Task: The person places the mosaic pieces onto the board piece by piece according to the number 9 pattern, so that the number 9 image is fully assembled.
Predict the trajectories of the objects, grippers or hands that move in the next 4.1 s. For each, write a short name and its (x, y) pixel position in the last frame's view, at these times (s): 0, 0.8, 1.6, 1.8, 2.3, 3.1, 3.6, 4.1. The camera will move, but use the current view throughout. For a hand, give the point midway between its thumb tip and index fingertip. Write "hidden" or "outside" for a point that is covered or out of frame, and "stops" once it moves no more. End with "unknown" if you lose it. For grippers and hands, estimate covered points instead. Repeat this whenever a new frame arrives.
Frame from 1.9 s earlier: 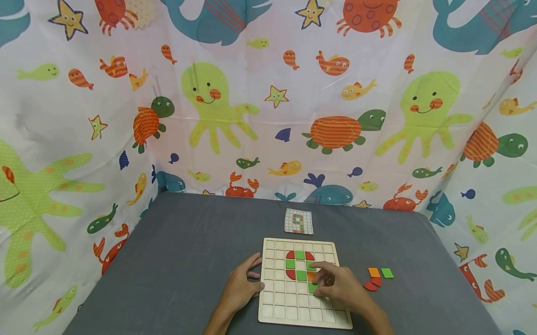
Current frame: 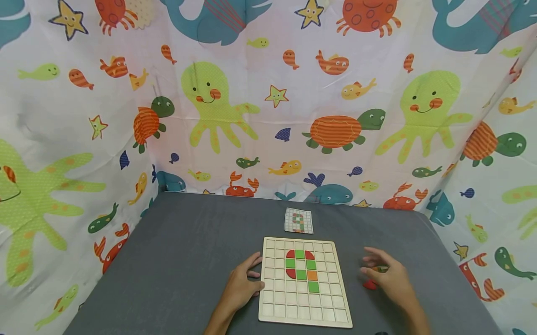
green square tile: (387, 272) (387, 272) (387, 273) (387, 274) (386, 272) (357, 273) (336, 279) (326, 288)
right hand: (362, 256) (383, 262) (387, 267) (388, 267) (387, 266) (358, 265) (336, 272) (325, 280)

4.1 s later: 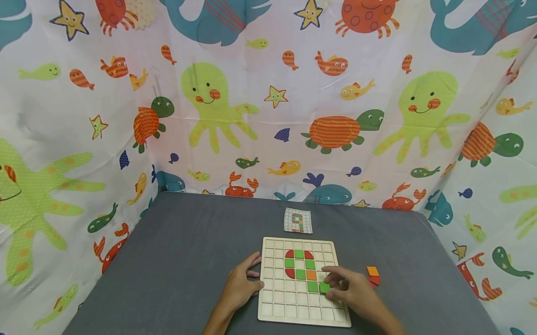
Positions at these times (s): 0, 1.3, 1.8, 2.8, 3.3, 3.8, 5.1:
green square tile: (325, 288) (315, 298) stops
right hand: (324, 280) (313, 291) (311, 290) (333, 272) (352, 269) (365, 269) (377, 273)

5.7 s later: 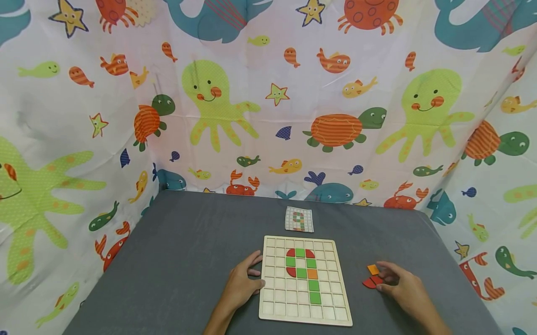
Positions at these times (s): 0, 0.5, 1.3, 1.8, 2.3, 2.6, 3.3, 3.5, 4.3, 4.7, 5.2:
red quarter-circle tile: (377, 279) (378, 283) (380, 288) (378, 288) (376, 286) (365, 285) (338, 292) (331, 297) (320, 306) (317, 308) (316, 310)
right hand: (377, 274) (375, 276) (377, 280) (374, 280) (372, 277) (362, 277) (335, 283) (328, 286) (316, 296) (313, 299) (312, 300)

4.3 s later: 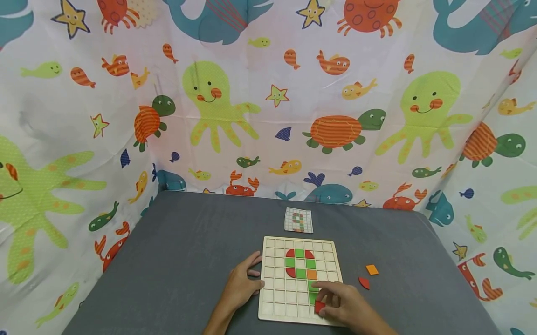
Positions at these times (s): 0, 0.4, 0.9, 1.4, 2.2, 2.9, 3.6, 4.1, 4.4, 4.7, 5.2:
right hand: (315, 297) (312, 299) (311, 300) (311, 301) (324, 283) (350, 265) (363, 265) (368, 267) stops

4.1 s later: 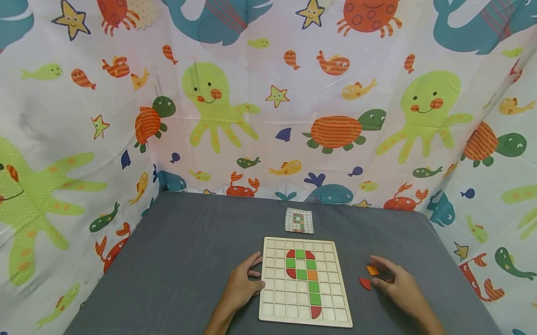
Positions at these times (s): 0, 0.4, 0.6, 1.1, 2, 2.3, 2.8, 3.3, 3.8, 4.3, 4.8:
orange square tile: (373, 270) (374, 274) (374, 275) (372, 276) (344, 282) (335, 287) (321, 293) (311, 301) (306, 307) (305, 310) (305, 311)
right hand: (369, 267) (372, 269) (373, 269) (370, 269) (343, 274) (333, 279) (319, 285) (309, 293) (302, 299) (300, 302) (302, 304)

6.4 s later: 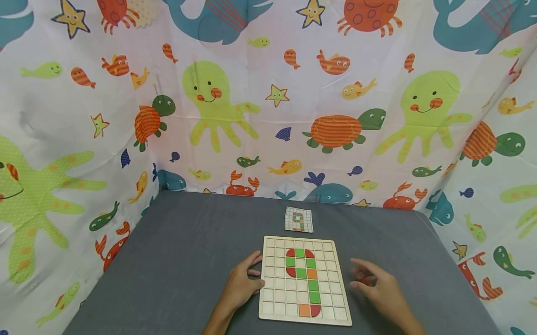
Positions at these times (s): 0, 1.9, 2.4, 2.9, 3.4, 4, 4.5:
red quarter-circle tile: (365, 281) (364, 281) (353, 280) (334, 284) (317, 291) (303, 299) (294, 305)
right hand: (350, 269) (362, 274) (350, 274) (332, 277) (316, 283) (301, 291) (293, 297)

